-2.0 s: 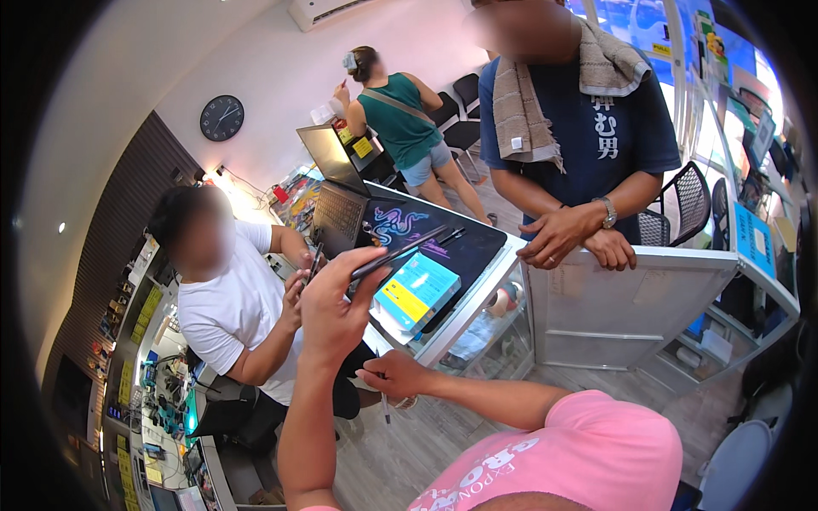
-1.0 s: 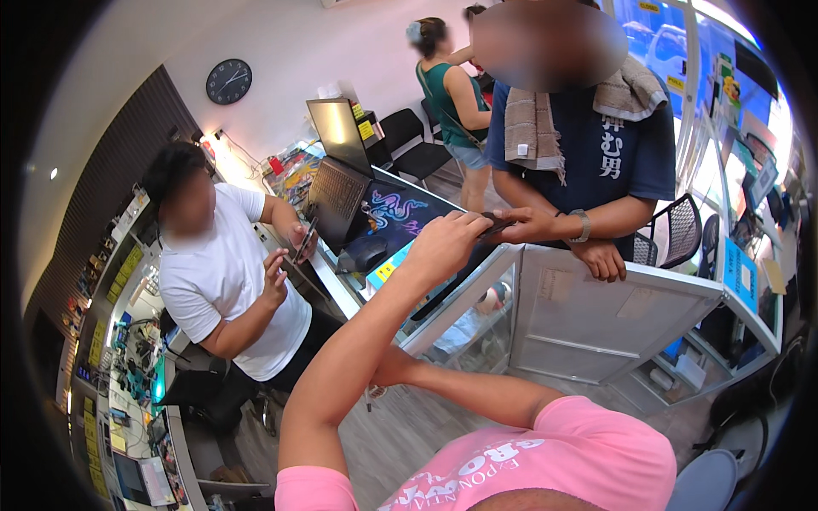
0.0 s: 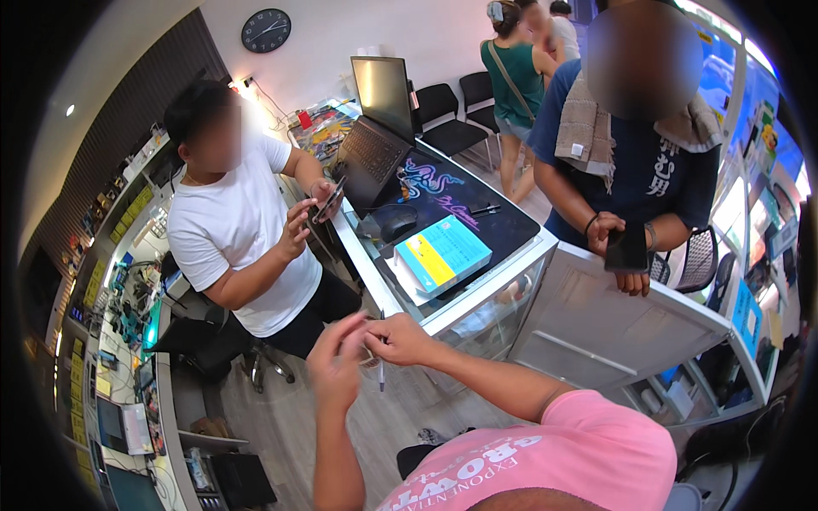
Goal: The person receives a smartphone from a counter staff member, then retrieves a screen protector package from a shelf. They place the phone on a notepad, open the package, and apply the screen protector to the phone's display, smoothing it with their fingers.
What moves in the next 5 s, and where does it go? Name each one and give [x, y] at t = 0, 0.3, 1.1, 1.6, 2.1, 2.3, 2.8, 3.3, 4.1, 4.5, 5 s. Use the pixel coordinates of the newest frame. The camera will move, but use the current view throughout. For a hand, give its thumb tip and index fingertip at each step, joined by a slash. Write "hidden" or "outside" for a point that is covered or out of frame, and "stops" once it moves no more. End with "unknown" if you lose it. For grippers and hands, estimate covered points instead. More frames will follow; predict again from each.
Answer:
clear ballpoint pen: [381, 373] [316, 408] [207, 453] [185, 478] outside outside outside outside hidden [784, 358] [789, 308]
tan paper booklet: hidden hidden hidden hidden hidden hidden [769, 324] [769, 324] [762, 317] [756, 319] [788, 285]
left hand: [357, 332]/[359, 317] [307, 491]/[312, 485] [289, 464]/[322, 467] [260, 486]/[273, 479] outside outside outside outside [758, 313]/[753, 301] [747, 320]/[742, 310] [791, 277]/[783, 271]
right hand: [363, 337]/[377, 336] [360, 338]/[378, 344] [203, 407]/[225, 411] [181, 451]/[195, 449] outside outside outside outside unknown

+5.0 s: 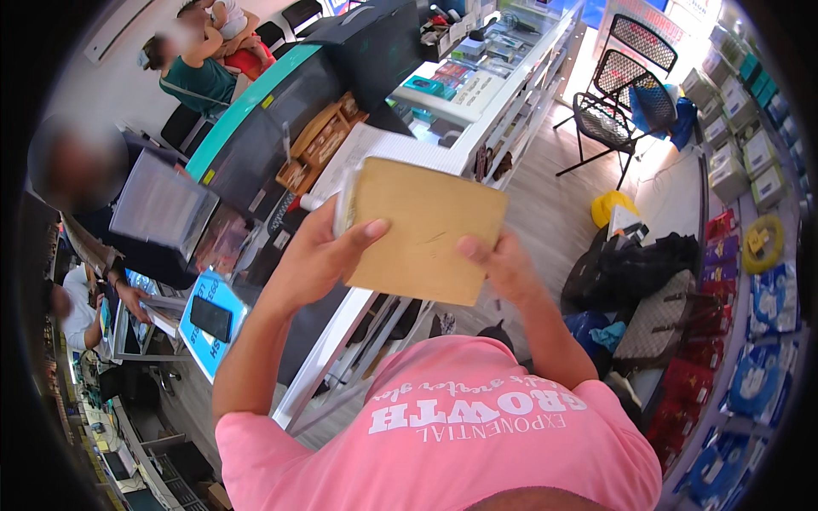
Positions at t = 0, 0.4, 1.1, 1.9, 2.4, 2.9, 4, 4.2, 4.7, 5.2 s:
black smartphone: [211, 318] [211, 318] [211, 318] [208, 331] [308, 251] [429, 116] [432, 118] [425, 135] [360, 196] [368, 186]
clear ballpoint pen: [544, 267] [585, 175] [466, 61] hidden hidden [477, 56] stops
tan paper booklet: [422, 231] [481, 91] [481, 83] [487, 68] stops
white lined notepad: [383, 149] [383, 149] [383, 149] [379, 193] [375, 207] [387, 193] [371, 214] [372, 206] stops
left hand: [385, 222]/[382, 200] [475, 71]/[452, 75] [401, 141]/[385, 141] [213, 313]/[212, 328] [301, 261]/[299, 257] [359, 223]/[348, 257] [332, 187]/[321, 177] [338, 183]/[319, 164] [373, 226]/[334, 194] [380, 215]/[340, 190]
right hand: [462, 242]/[448, 226] [580, 145]/[564, 137] [473, 61]/[461, 54] [395, 161]/[389, 161] [341, 166]/[333, 199] [453, 116]/[438, 122] [461, 95]/[444, 109] [450, 102]/[437, 116] [375, 165]/[368, 141] [447, 196]/[415, 171]

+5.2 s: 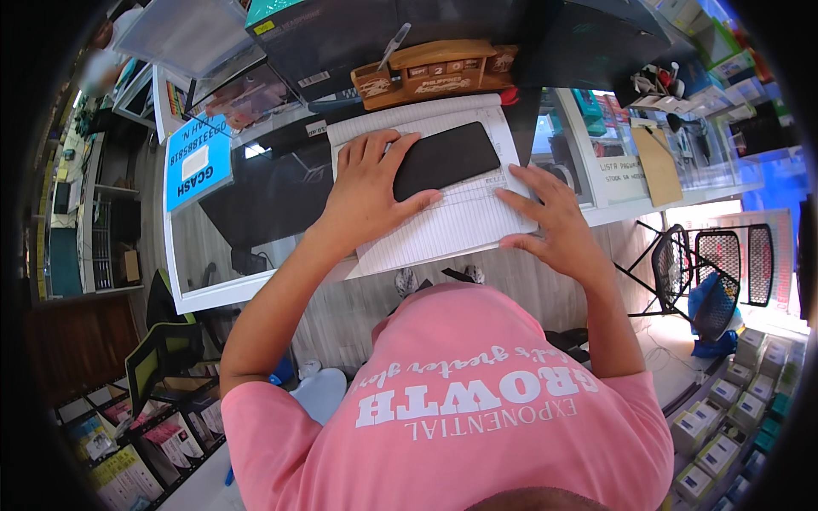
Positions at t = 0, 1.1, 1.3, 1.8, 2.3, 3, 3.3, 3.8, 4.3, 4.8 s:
left hand: [431, 198]/[416, 137] [438, 188]/[423, 134] [438, 187]/[422, 132] [438, 187]/[413, 132] [434, 193]/[413, 127] [419, 168]/[408, 119] [356, 110]/[364, 96] [744, 318]/[744, 270] [750, 406]/[750, 396] [749, 338]/[750, 335]
right hand: [506, 243]/[504, 190] [498, 145]/[500, 132] [501, 139]/[500, 130] [505, 137]/[506, 130] [516, 134]/[515, 128] [520, 128]/[517, 123] [539, 128]/[530, 122] [724, 272]/[727, 253] [696, 352]/[696, 343] [712, 335]/[710, 330]

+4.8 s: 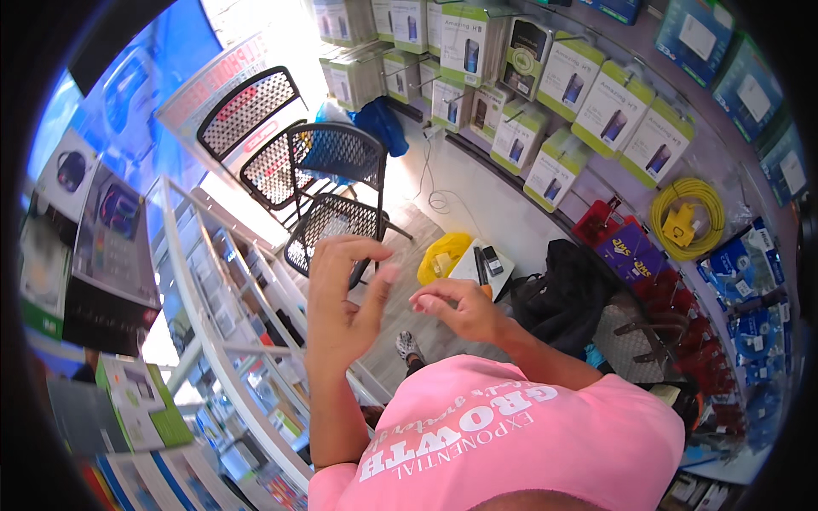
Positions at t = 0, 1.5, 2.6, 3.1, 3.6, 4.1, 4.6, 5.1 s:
green and white screen protector package: [612, 112] [612, 112] [612, 112] [599, 108] [565, 117] [575, 126] [643, 245] [636, 252]
green and white screen protector package: hidden hidden hidden hidden [645, 112] [645, 112] [619, 100] [625, 94]
left hand: [392, 266]/[381, 263] [418, 194]/[422, 203] [545, 159]/[544, 137] [613, 141]/[554, 84] [575, 171]/[513, 94] [517, 133]/[515, 106] [621, 133]/[570, 75] [588, 145]/[492, 52]
right hand: [424, 303]/[417, 303] [424, 202]/[427, 205] [531, 253]/[526, 254] [578, 295]/[568, 294] [582, 280]/[573, 275] [576, 187]/[583, 163] [625, 277]/[621, 264] [618, 284]/[619, 270]

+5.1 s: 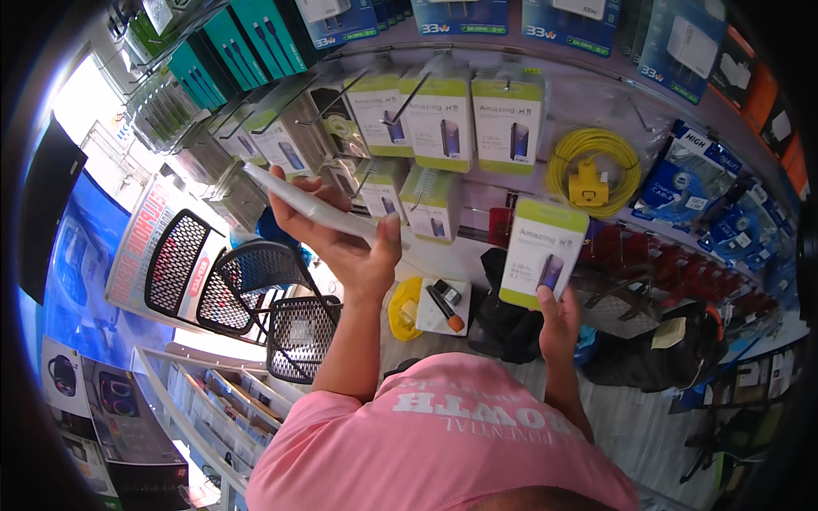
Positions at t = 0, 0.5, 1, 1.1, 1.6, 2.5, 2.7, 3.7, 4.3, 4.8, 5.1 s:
green and white screen protector package: [543, 253] [413, 204] [439, 127] [439, 127] [439, 127] hidden hidden hidden hidden hidden hidden
green and white screen protector package: [320, 207] [307, 268] [353, 269] [384, 274] [623, 404] outside hidden hidden hidden hidden hidden
left hand: [393, 216]/[270, 179] [321, 277]/[302, 259] [364, 283]/[359, 257] [390, 283]/[383, 259] [612, 400]/[620, 376] unknown
right hand: [542, 291]/[540, 272] [441, 252]/[446, 228] [464, 184]/[484, 192] [466, 238]/[481, 227] [615, 414]/[597, 386] unknown

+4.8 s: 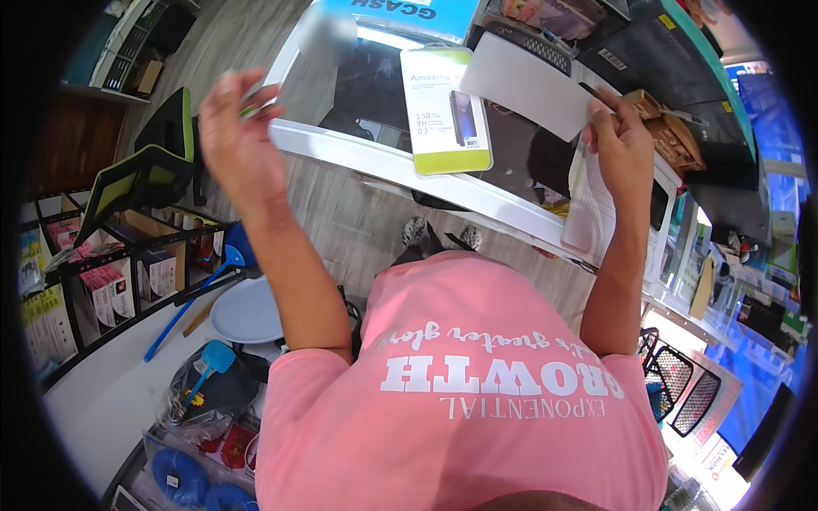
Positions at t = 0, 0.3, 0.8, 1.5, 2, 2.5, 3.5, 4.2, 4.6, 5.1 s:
clear screen protector with green tab: [259, 101] [316, 111] [476, 119] [629, 185] [627, 187] [626, 187] [626, 188] [628, 190] [624, 187] [638, 185]
left hand: [225, 80]/[234, 74] [301, 82]/[311, 74] [496, 120]/[480, 89] [589, 190]/[609, 136] [590, 188]/[606, 140] [579, 190]/[606, 139] [582, 196]/[608, 144] [581, 196]/[610, 145] [582, 191]/[605, 139] [572, 131]/[548, 61]
right hand: [593, 103]/[594, 97] [485, 144]/[512, 48] [573, 214]/[605, 145] [639, 225]/[657, 186] [640, 228]/[657, 191] [638, 230]/[656, 191] [638, 234]/[658, 192] [640, 234]/[660, 194] [634, 232]/[655, 190] [655, 228]/[679, 191]

